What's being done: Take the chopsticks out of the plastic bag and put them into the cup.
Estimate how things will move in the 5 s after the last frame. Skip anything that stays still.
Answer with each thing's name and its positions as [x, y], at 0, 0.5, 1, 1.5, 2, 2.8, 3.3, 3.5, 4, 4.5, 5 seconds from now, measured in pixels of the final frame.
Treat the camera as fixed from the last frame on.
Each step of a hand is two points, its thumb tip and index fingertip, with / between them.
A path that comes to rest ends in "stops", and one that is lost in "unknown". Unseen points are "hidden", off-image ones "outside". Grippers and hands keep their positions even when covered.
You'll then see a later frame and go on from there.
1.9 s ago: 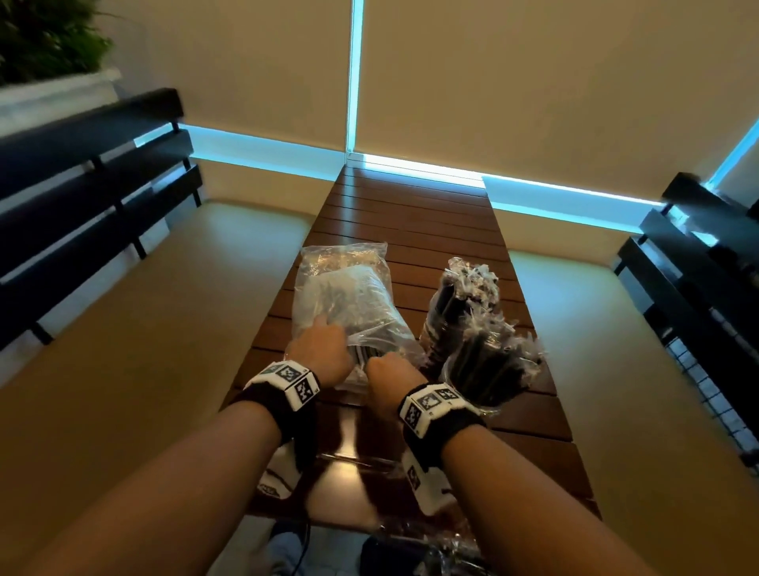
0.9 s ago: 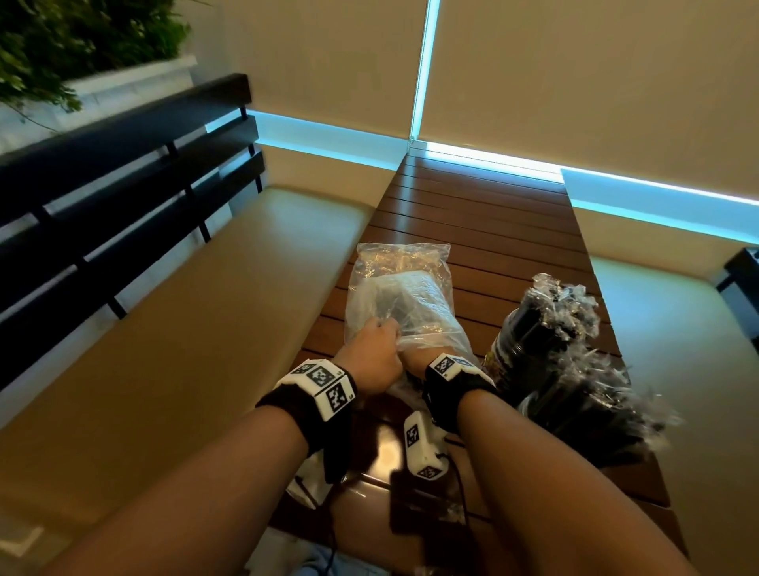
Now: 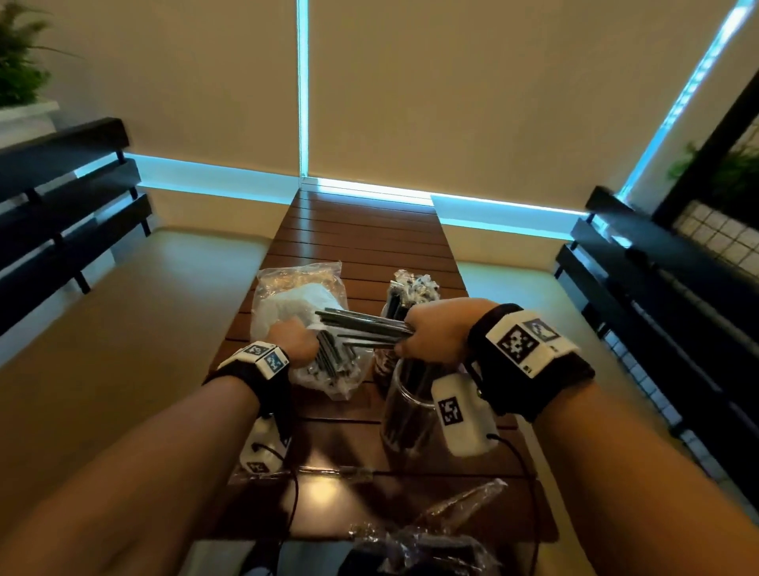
clear plastic bag of chopsticks: [311, 330] [355, 346] [355, 346] [355, 346] [355, 346] [355, 346] [355, 346] [332, 356] [298, 332] [278, 330] [278, 328]
bundle of wrapped black chopsticks: [374, 329] [353, 242] [358, 193] [395, 255] [415, 313] hidden hidden hidden hidden hidden hidden
left hand: [317, 329]/[302, 334] [385, 250]/[383, 240] [422, 158]/[383, 186] [438, 236]/[413, 256] [453, 299]/[432, 324] [429, 341]/[442, 310] [400, 293]/[403, 279] [346, 341]/[341, 319] [298, 340]/[300, 342] [288, 335]/[286, 340] [288, 340]/[289, 346]
right hand: [397, 342]/[413, 350] [369, 297]/[381, 285] [340, 305]/[364, 312] [417, 323]/[433, 278] [402, 378]/[428, 324] [410, 372]/[427, 330] [400, 342]/[437, 296] [388, 308]/[395, 297] [322, 371]/[325, 366] [312, 372]/[313, 351] [310, 367]/[313, 360]

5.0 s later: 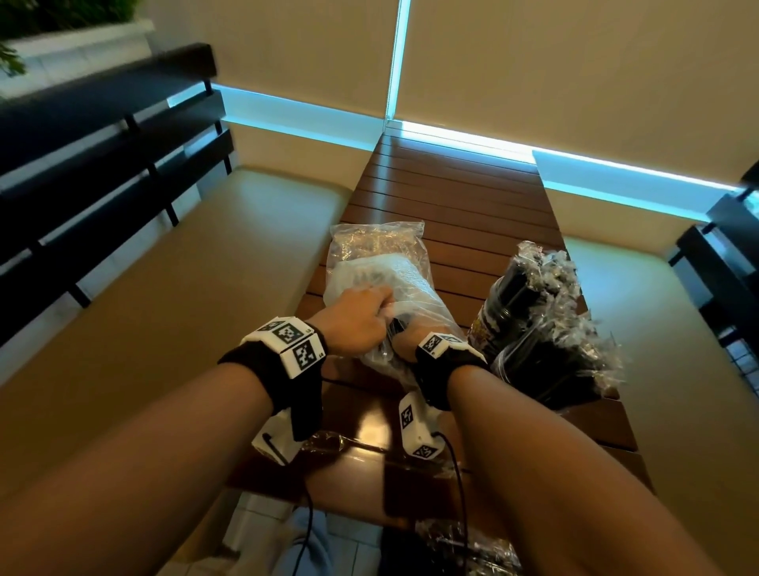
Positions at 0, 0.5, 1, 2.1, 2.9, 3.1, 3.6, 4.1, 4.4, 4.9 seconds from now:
clear plastic bag of chopsticks: [387, 299] [396, 303] [428, 317] hidden hidden hidden hidden hidden hidden [446, 329]
bundle of wrapped black chopsticks: hidden [418, 312] [557, 283] [681, 83] [574, 281] [558, 290] hidden hidden hidden hidden
left hand: [384, 310]/[386, 317] [397, 297]/[394, 294] [427, 318]/[414, 313] outside [636, 234]/[605, 265] [617, 265]/[587, 295] [609, 313]/[564, 237] [605, 383]/[568, 298] [580, 297]/[546, 249] [399, 334]/[394, 337]
right hand: [400, 340]/[401, 331] [426, 329]/[431, 329] [591, 308]/[621, 322] [524, 276]/[551, 286] [531, 401]/[594, 330] [522, 385]/[578, 331] [530, 373]/[570, 345] [540, 381]/[570, 351] [573, 334]/[610, 290] [418, 376]/[415, 362]

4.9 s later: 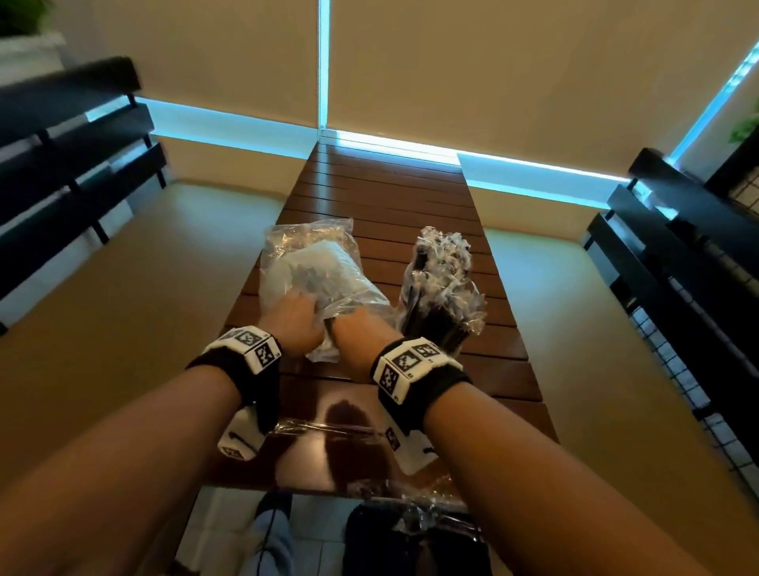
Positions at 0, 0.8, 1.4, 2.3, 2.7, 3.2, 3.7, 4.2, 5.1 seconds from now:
clear plastic bag of chopsticks: [328, 291] [268, 278] [280, 276] [370, 312] [412, 344] stops
bundle of wrapped black chopsticks: hidden hidden [328, 307] [412, 286] [386, 220] [375, 139] [416, 133] [453, 224] [435, 238]
left hand: [321, 318]/[316, 320] [279, 321]/[277, 319] [296, 301]/[292, 308] [327, 309]/[316, 307] [366, 286]/[363, 246] [440, 68]/[403, 123] [478, 133]/[447, 152] [480, 229]/[469, 231] [480, 228]/[455, 243]
right hand: [336, 350]/[335, 340] [316, 343]/[321, 344] [330, 316]/[337, 314] [442, 312]/[457, 327] [396, 267]/[412, 279] [347, 261]/[379, 258] [400, 275]/[389, 253] [491, 116]/[456, 96] [423, 330]/[463, 296]

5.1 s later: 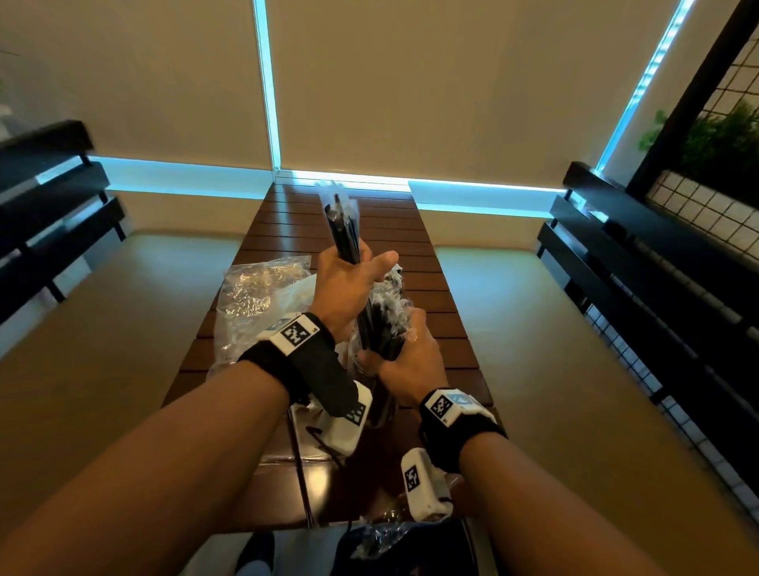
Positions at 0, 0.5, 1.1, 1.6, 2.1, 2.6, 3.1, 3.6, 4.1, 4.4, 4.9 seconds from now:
clear plastic bag of chopsticks: [291, 306] [291, 306] [291, 306] [291, 306] [297, 331] [285, 331] [266, 341] [271, 331] [282, 328] [291, 337] [270, 317]
bundle of wrapped black chopsticks: [353, 267] [371, 299] hidden hidden hidden hidden hidden hidden hidden hidden hidden
bundle of wrapped black chopsticks: hidden hidden hidden hidden hidden hidden hidden hidden [302, 345] [333, 328] [307, 218]
left hand: [393, 254]/[370, 269] [408, 302]/[375, 264] [403, 322]/[399, 290] [373, 283]/[368, 253] [278, 369]/[289, 341] [262, 358]/[277, 340] [253, 359]/[262, 362] [264, 346]/[269, 349] [276, 318]/[274, 324] [283, 336]/[276, 340] [344, 159]/[335, 209]
right hand: [359, 352]/[395, 316] [363, 352]/[396, 318] [366, 347]/[394, 311] [364, 332]/[416, 281] [292, 425]/[300, 416] [287, 383]/[295, 385] [282, 381]/[281, 364] [289, 354]/[295, 358] [296, 364]/[317, 365] [338, 358]/[368, 357] [300, 289]/[324, 305]

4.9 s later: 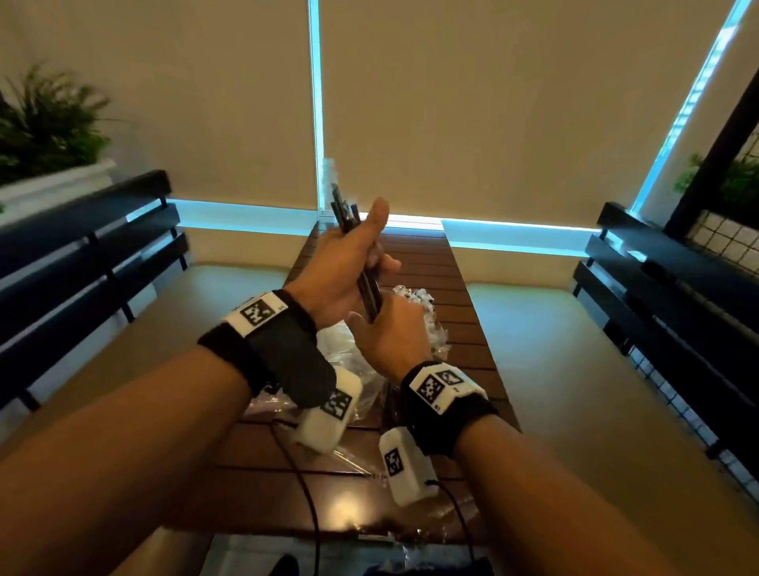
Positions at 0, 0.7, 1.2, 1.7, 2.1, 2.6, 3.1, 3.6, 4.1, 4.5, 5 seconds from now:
clear plastic bag of chopsticks: [338, 362] [338, 362] [338, 362] [338, 362] [338, 362] [326, 354] [314, 349] [289, 344] [284, 343] [286, 344] [305, 352]
bundle of wrapped black chopsticks: [357, 252] [380, 241] [379, 294] [400, 323] hidden hidden hidden hidden hidden hidden hidden
left hand: [389, 207]/[380, 245] [422, 227]/[393, 241] [408, 278]/[389, 289] [422, 315]/[409, 333] [400, 347]/[399, 320] [342, 395]/[333, 348] [312, 360]/[323, 352] [302, 366]/[325, 347] [295, 363]/[322, 348] [303, 361]/[323, 347] [310, 343]/[313, 345]
right hand: [346, 310]/[365, 324] [386, 329]/[421, 283] [410, 377]/[433, 341] [417, 295]/[430, 261] [388, 317]/[383, 310] [372, 356]/[383, 324] [321, 412]/[330, 411] [299, 395]/[306, 388] [306, 386]/[312, 387] [310, 376]/[308, 382] [342, 379]/[353, 385]

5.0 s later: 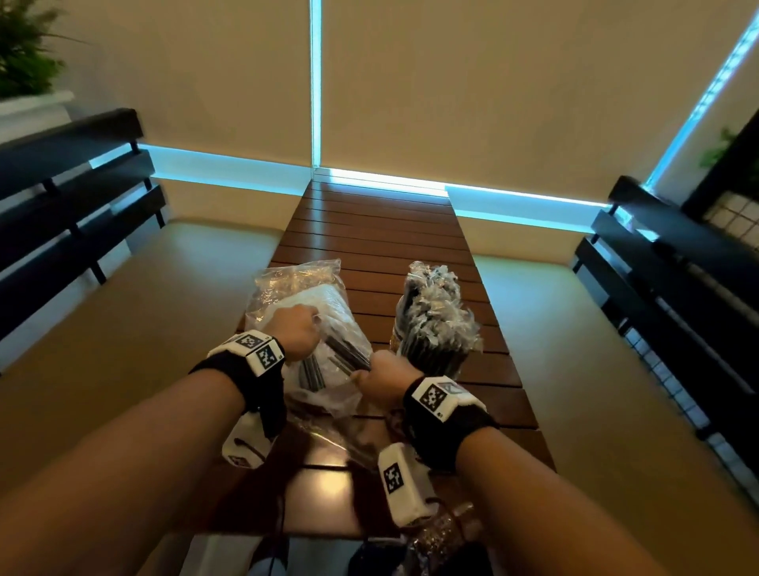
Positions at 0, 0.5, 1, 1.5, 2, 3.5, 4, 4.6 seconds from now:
clear plastic bag of chopsticks: [318, 344] [365, 363] [365, 363] [365, 363] [365, 363] [365, 363] [365, 363] [332, 356]
bundle of wrapped black chopsticks: [347, 352] [394, 259] [385, 203] [404, 180] [405, 232] hidden hidden hidden
left hand: [315, 324]/[318, 326] [365, 345]/[352, 290] [457, 138]/[410, 188] [445, 187]/[418, 204] [441, 234]/[425, 246] [473, 271]/[484, 221] [463, 349]/[445, 298] [336, 370]/[334, 314]
right hand: [354, 369]/[365, 375] [413, 298]/[423, 320] [353, 308]/[381, 311] [495, 181]/[467, 162] [516, 186]/[481, 204] [409, 359]/[456, 329] [427, 354]/[458, 329] [376, 424]/[391, 429]

